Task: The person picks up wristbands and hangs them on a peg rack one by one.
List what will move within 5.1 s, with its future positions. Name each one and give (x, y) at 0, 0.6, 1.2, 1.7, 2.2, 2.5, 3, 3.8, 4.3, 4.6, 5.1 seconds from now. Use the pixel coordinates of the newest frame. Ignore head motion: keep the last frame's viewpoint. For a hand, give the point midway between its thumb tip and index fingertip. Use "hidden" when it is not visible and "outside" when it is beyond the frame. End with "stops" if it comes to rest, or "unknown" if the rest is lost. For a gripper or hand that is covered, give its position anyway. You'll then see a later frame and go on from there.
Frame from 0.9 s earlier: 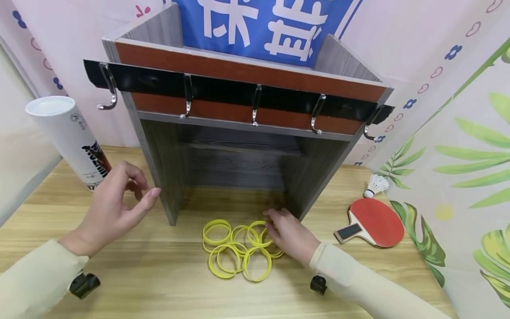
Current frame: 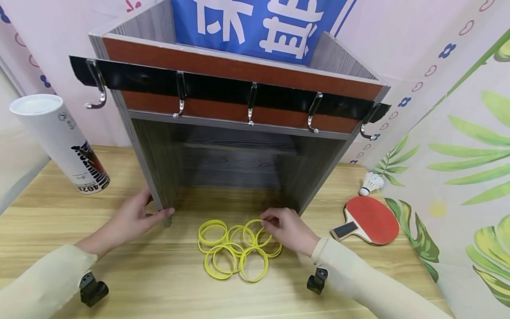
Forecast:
yellow silicone wristband: (256, 233) (253, 234) (245, 229) (217, 221) (138, 198) (97, 158) (92, 130) (97, 128) stops
right hand: (254, 223) (254, 225) (248, 220) (223, 208) (156, 185) (129, 153) (121, 134) (128, 150) (167, 169) (200, 215) (239, 245)

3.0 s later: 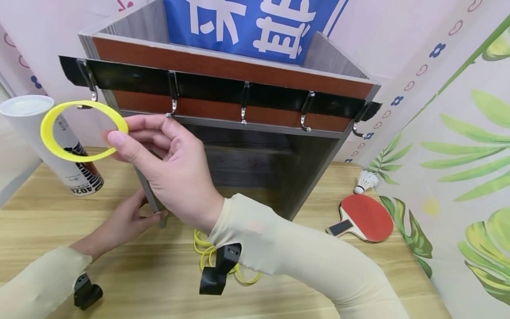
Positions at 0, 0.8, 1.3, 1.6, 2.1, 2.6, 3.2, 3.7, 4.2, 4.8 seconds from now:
yellow silicone wristband: (84, 131) (90, 129) stops
yellow silicone wristband: (248, 275) (248, 275) (248, 275) (248, 275) (248, 275) (252, 263) (253, 266) (250, 263) (220, 232) (170, 170)
right hand: (112, 134) (121, 150) (160, 170) (195, 215) (235, 245) (239, 250) (242, 252) (242, 248) (222, 216) (192, 158)

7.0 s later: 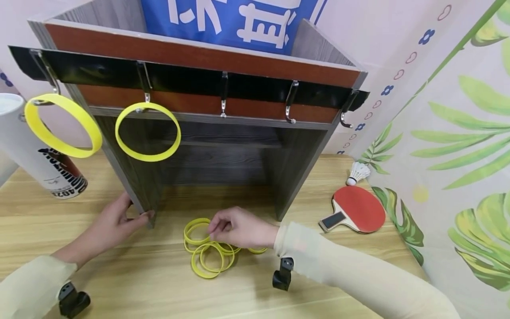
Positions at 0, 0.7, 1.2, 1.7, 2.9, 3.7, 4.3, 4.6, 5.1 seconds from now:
yellow silicone wristband: (207, 261) (209, 261) (208, 261) (206, 262) (223, 153) (221, 136) stops
right hand: (205, 237) (209, 246) (207, 247) (207, 247) (240, 145) (235, 144) (231, 151) (226, 173) (214, 233)

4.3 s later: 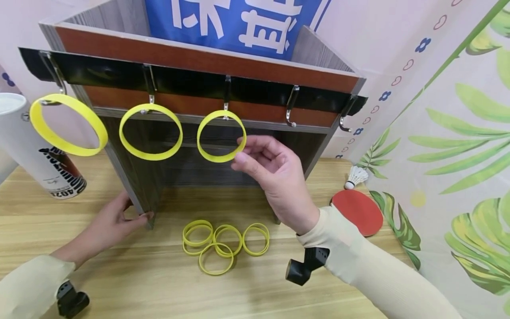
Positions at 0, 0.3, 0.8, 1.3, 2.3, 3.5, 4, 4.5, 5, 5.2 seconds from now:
yellow silicone wristband: (216, 259) (216, 259) (216, 259) (215, 258) (219, 255) (270, 163) (285, 141) (278, 144) (278, 143) (282, 142)
right hand: (232, 153) (226, 174) (213, 234) (211, 245) (217, 242) (280, 152) (296, 136) (286, 146) (282, 151) (273, 159)

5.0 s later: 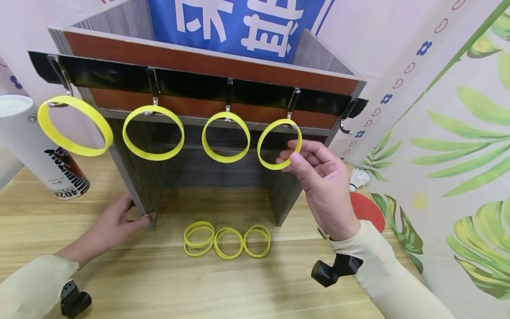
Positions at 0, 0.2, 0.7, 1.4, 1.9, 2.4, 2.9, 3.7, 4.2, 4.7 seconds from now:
yellow silicone wristband: (229, 244) (229, 244) (229, 244) (229, 244) (229, 243) (229, 243) (229, 243) (230, 240) (249, 238) (288, 206)
right hand: (283, 153) (274, 161) (242, 193) (219, 223) (219, 230) (219, 229) (220, 231) (228, 227) (250, 224) (293, 195)

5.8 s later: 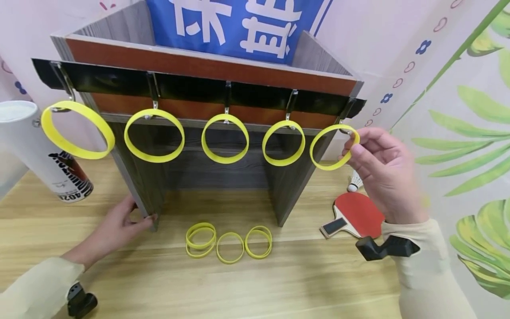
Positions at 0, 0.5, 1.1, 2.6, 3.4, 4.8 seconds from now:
yellow silicone wristband: (258, 242) (258, 242) (258, 242) (258, 242) (251, 233) (89, 205)
right hand: (344, 144) (331, 152) (289, 198) (257, 232) (251, 223) (119, 193)

